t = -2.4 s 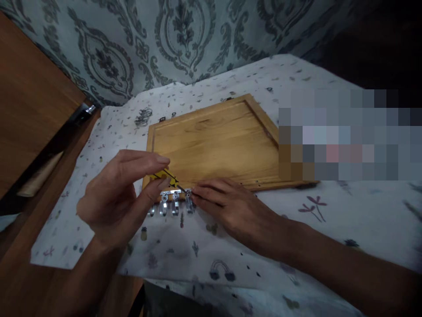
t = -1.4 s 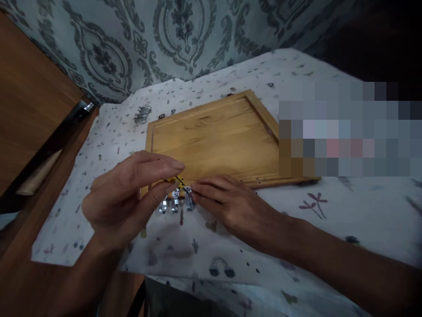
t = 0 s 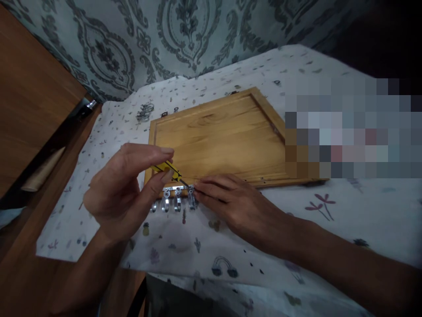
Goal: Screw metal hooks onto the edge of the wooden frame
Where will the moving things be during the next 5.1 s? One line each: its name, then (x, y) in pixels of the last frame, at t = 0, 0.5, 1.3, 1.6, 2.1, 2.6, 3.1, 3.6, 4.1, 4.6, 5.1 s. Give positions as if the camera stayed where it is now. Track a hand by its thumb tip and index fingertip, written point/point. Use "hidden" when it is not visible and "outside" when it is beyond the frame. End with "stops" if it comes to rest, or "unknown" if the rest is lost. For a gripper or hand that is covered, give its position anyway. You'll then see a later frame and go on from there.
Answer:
yellow and black screwdriver: (169, 170) (172, 171) (180, 176) (174, 170) (173, 166) (161, 163) (168, 168) (172, 173) (176, 169) (174, 168) (177, 172)
left hand: (197, 173)/(200, 155) (204, 180)/(207, 158) (210, 178)/(227, 165) (213, 182)/(216, 157) (210, 174)/(217, 152) (197, 168)/(189, 138) (205, 177)/(202, 147) (213, 179)/(212, 155) (211, 180)/(211, 151) (212, 177)/(214, 152) (210, 182)/(218, 161)

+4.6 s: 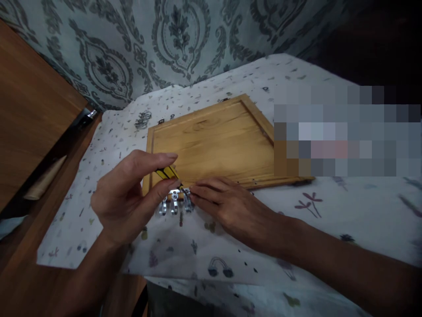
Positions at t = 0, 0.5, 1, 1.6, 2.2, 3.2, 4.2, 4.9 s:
yellow and black screwdriver: (169, 173) (173, 177) (172, 176) (175, 178) (160, 173) (164, 175) (175, 178) (175, 180)
left hand: (206, 181)/(203, 158) (203, 185)/(207, 166) (204, 185)/(204, 166) (200, 186)/(209, 167) (193, 178)/(179, 155) (200, 181)/(195, 161) (203, 188)/(210, 169) (200, 187)/(209, 170)

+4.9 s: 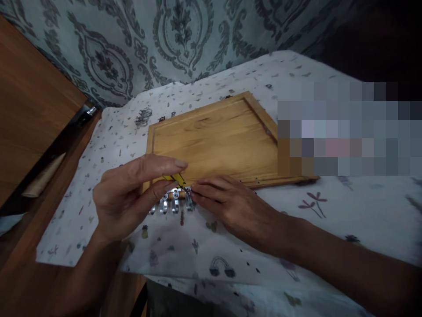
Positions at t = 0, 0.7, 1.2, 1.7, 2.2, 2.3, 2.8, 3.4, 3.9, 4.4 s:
yellow and black screwdriver: (176, 178) (157, 170) (161, 170) (166, 174) (168, 172) (169, 172) (166, 170) (163, 170) (167, 170) (168, 169)
left hand: (202, 186)/(212, 168) (187, 169)/(175, 146) (195, 175)/(189, 153) (205, 180)/(197, 157) (204, 180)/(208, 155) (202, 180)/(206, 156) (202, 174)/(204, 157) (204, 176)/(197, 152) (206, 176)/(204, 153) (203, 177)/(204, 148)

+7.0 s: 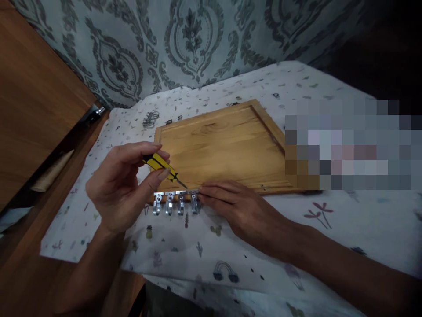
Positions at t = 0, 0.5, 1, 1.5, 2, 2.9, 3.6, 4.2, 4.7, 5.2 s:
yellow and black screwdriver: (166, 168) (147, 171) (143, 174) (147, 175) (148, 174) (164, 170) (210, 157) (216, 162) (221, 160) (218, 161)
left hand: (198, 171)/(188, 149) (188, 170)/(174, 146) (185, 170)/(171, 147) (188, 171)/(173, 148) (189, 171)/(178, 148) (204, 187)/(196, 140) (170, 147)/(171, 147) (176, 152)/(175, 151) stops
right hand: (253, 201)/(227, 202) (255, 196)/(232, 194) (256, 201)/(225, 187) (255, 201)/(224, 188) (256, 197)/(227, 187) (207, 186)/(194, 138) (253, 140)/(257, 132) (254, 142)/(254, 137) (261, 138)/(260, 134) (261, 137)/(259, 136)

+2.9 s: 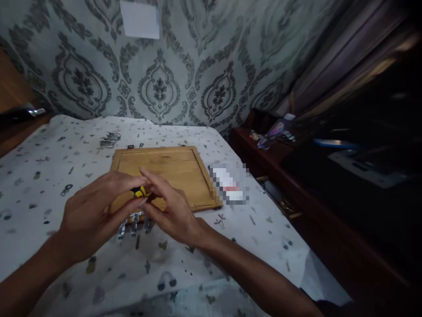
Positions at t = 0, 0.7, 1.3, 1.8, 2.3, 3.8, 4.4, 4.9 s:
yellow and black screwdriver: (140, 191) (171, 181) (176, 185) (180, 184) (176, 184) hidden (172, 182) (175, 193)
left hand: (172, 205)/(179, 176) (124, 165)/(123, 163) (128, 170)/(126, 168) stops
right hand: (170, 205)/(167, 168) (205, 173)/(207, 167) (205, 174)/(205, 170) (209, 172)/(209, 168) (210, 171)/(208, 169) unknown

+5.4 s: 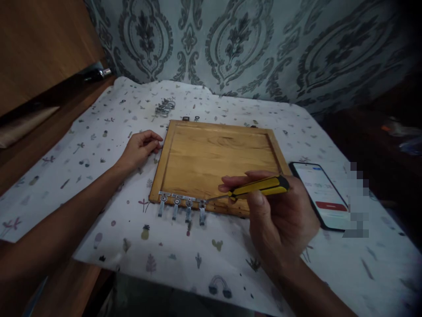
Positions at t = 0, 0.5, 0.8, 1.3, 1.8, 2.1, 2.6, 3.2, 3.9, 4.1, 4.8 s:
yellow and black screwdriver: (245, 191) (247, 192) (246, 193) (243, 192) (241, 197) (234, 192) (227, 178) (230, 173) stops
left hand: (189, 144)/(192, 143) (188, 145)/(192, 143) (189, 145)/(192, 143) (189, 146)/(192, 143) (189, 145)/(193, 144) (198, 140)/(202, 137) (273, 193)/(262, 187) (269, 191)/(270, 180) (262, 189)/(268, 170) (259, 188)/(269, 170) (263, 191)/(270, 174)
right hand: (286, 193)/(284, 179) (284, 194)/(281, 179) (282, 195)/(281, 179) (276, 193)/(275, 177) (256, 201)/(263, 186) (248, 197)/(252, 185) (245, 193)/(249, 194) (247, 196)/(235, 193) (247, 200)/(236, 201) (248, 201)/(233, 198) (246, 201)/(232, 197)

